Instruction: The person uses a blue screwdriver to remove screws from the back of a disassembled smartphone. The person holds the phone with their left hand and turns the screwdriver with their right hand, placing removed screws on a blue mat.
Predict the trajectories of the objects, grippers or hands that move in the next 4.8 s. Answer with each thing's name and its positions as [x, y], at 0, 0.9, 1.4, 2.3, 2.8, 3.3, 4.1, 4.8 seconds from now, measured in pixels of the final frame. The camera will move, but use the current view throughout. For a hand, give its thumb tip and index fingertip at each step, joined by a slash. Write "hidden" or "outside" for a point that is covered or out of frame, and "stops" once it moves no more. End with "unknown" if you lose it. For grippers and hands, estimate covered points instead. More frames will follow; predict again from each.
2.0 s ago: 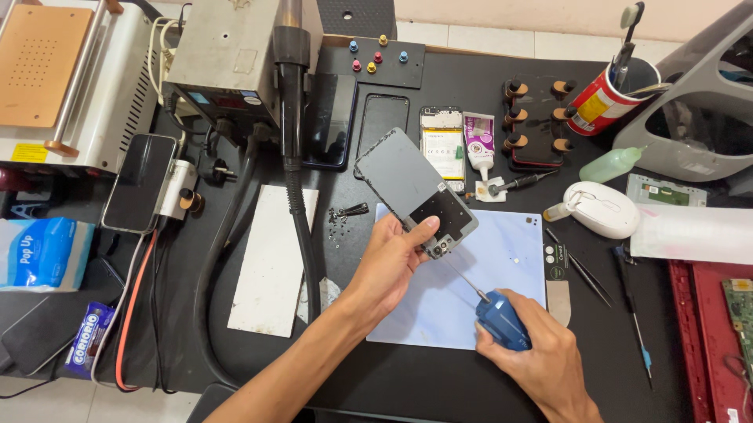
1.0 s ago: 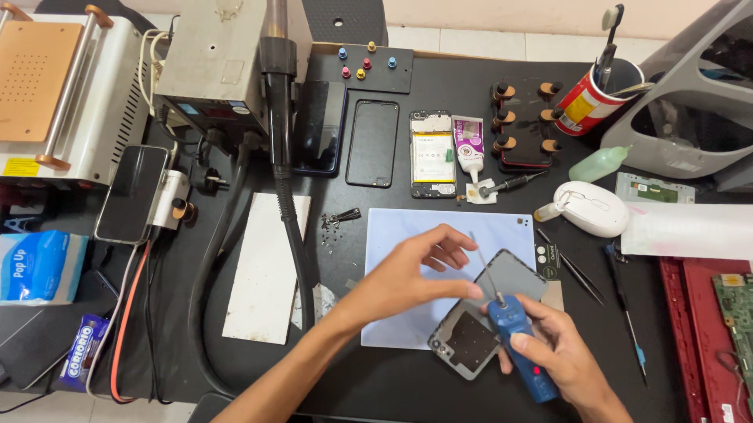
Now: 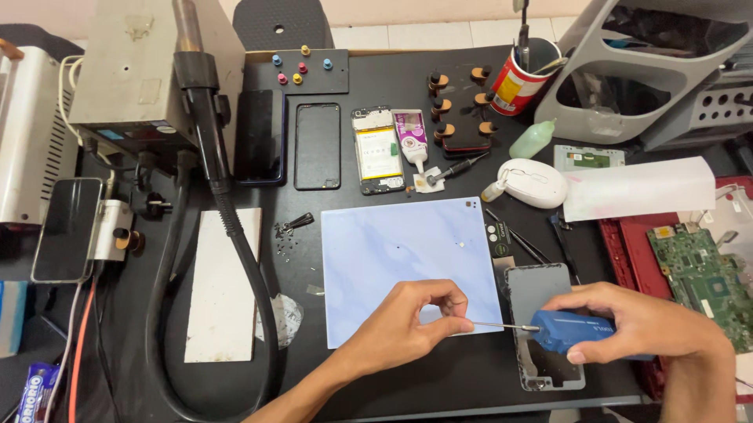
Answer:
grey smartphone back cover: [545, 323] [553, 326] [535, 305] [506, 312] [507, 313] [538, 319] [584, 308] [523, 308]
blue electric screwdriver: [573, 333] [580, 345] [560, 321] [533, 313] [532, 312] [560, 327] [614, 307] [548, 316]
left hand: [472, 327]/[453, 322] [465, 347]/[450, 337] [465, 334]/[455, 305] [436, 281]/[433, 288] [441, 293]/[430, 290] [457, 327]/[443, 326] [424, 310]/[410, 310] [456, 302]/[445, 291]
right hand: [567, 359]/[543, 318] [581, 378]/[546, 327] [556, 354]/[533, 312] [520, 328]/[503, 301] [520, 327]/[505, 296] [567, 349]/[542, 314] [597, 324]/[576, 286] [535, 342]/[518, 303]

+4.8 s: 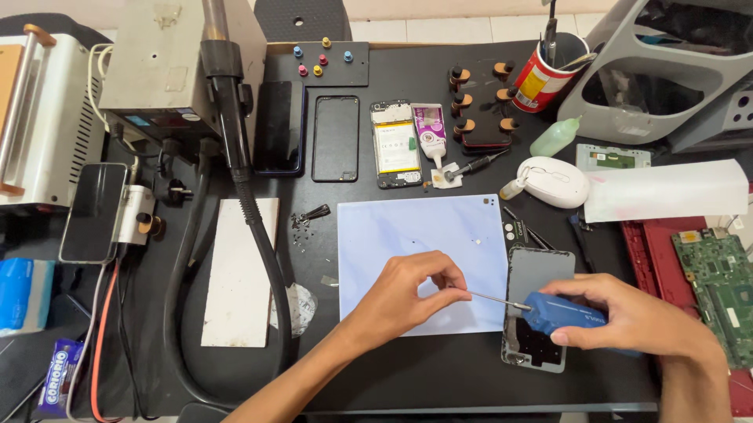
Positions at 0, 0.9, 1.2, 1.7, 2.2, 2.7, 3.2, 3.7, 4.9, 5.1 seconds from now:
grey smartphone back cover: [538, 308] [547, 315] [558, 298] [534, 295] [523, 304] [536, 306] [555, 315] [599, 308] [682, 275] [678, 277]
blue electric screwdriver: [564, 316] [571, 326] [583, 312] [553, 312] [547, 317] [558, 321] [582, 334] [630, 320] [698, 298] [697, 300]
left hand: [471, 298]/[459, 287] [455, 316]/[440, 306] [445, 284]/[448, 276] [446, 279]/[441, 287] [453, 298]/[438, 293] [466, 313]/[452, 312] [488, 339]/[469, 333] [431, 333]/[407, 332] [547, 220]/[550, 219] [574, 241]/[568, 222]
right hand: [548, 342]/[533, 303] [572, 354]/[553, 314] [576, 341]/[567, 294] [536, 344]/[531, 297] [533, 345]/[521, 299] [554, 348]/[532, 305] [591, 367]/[553, 321] [628, 345]/[606, 299] [674, 316]/[677, 284] [672, 316]/[670, 284]

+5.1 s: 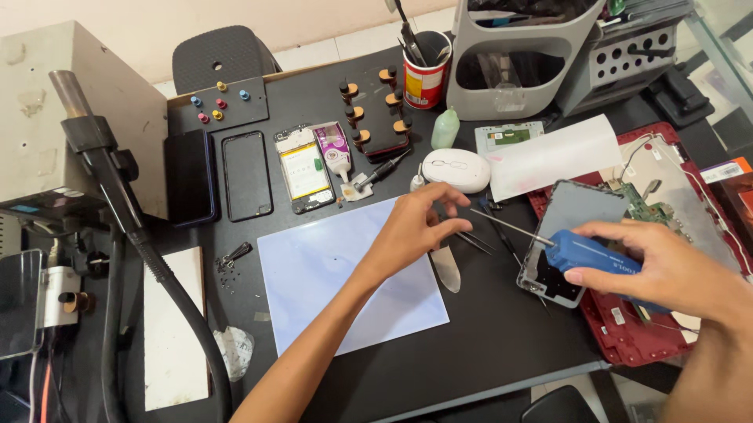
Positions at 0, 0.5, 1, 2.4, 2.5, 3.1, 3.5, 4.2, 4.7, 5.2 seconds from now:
grey smartphone back cover: [571, 240] [558, 246] [558, 244] [244, 271] [242, 272] [258, 274] stops
blue electric screwdriver: [589, 257] [575, 262] [574, 257] [412, 296] [402, 302] [403, 301] [405, 306] stops
left hand: [467, 230]/[461, 212] [457, 224]/[452, 224] [461, 217]/[456, 212] [271, 274]/[294, 267] [268, 278]/[290, 271] [283, 284]/[294, 273] stops
right hand: [570, 278]/[569, 247] [556, 281]/[555, 256] [556, 277]/[554, 249] [400, 319]/[396, 278] [388, 321]/[386, 277] [392, 320]/[392, 276] [392, 325]/[395, 283] [394, 320]/[394, 278] [391, 327]/[390, 282] [395, 326]/[397, 280]

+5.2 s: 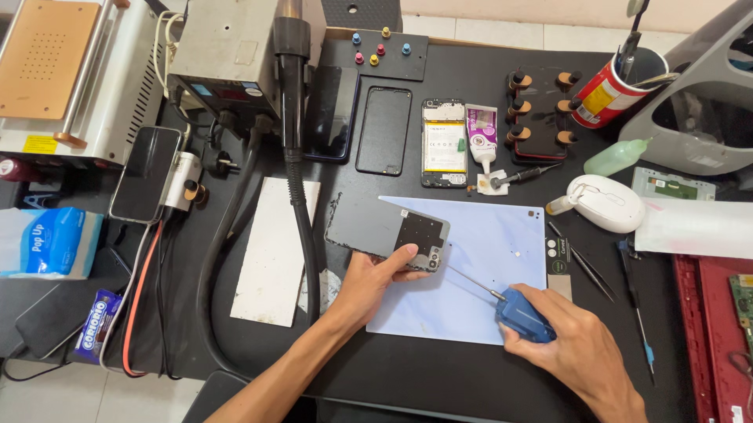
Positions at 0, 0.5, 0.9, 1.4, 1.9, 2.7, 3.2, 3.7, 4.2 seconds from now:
blue electric screwdriver: [524, 315] [522, 316] [519, 319] [520, 319] [518, 320] [508, 325] [516, 314] stops
right hand: [502, 329]/[516, 285] [502, 329]/[514, 285] [499, 335]/[507, 287] [500, 333]/[509, 286] [497, 335]/[507, 288] [491, 340]/[494, 295] [497, 326]/[510, 287] stops

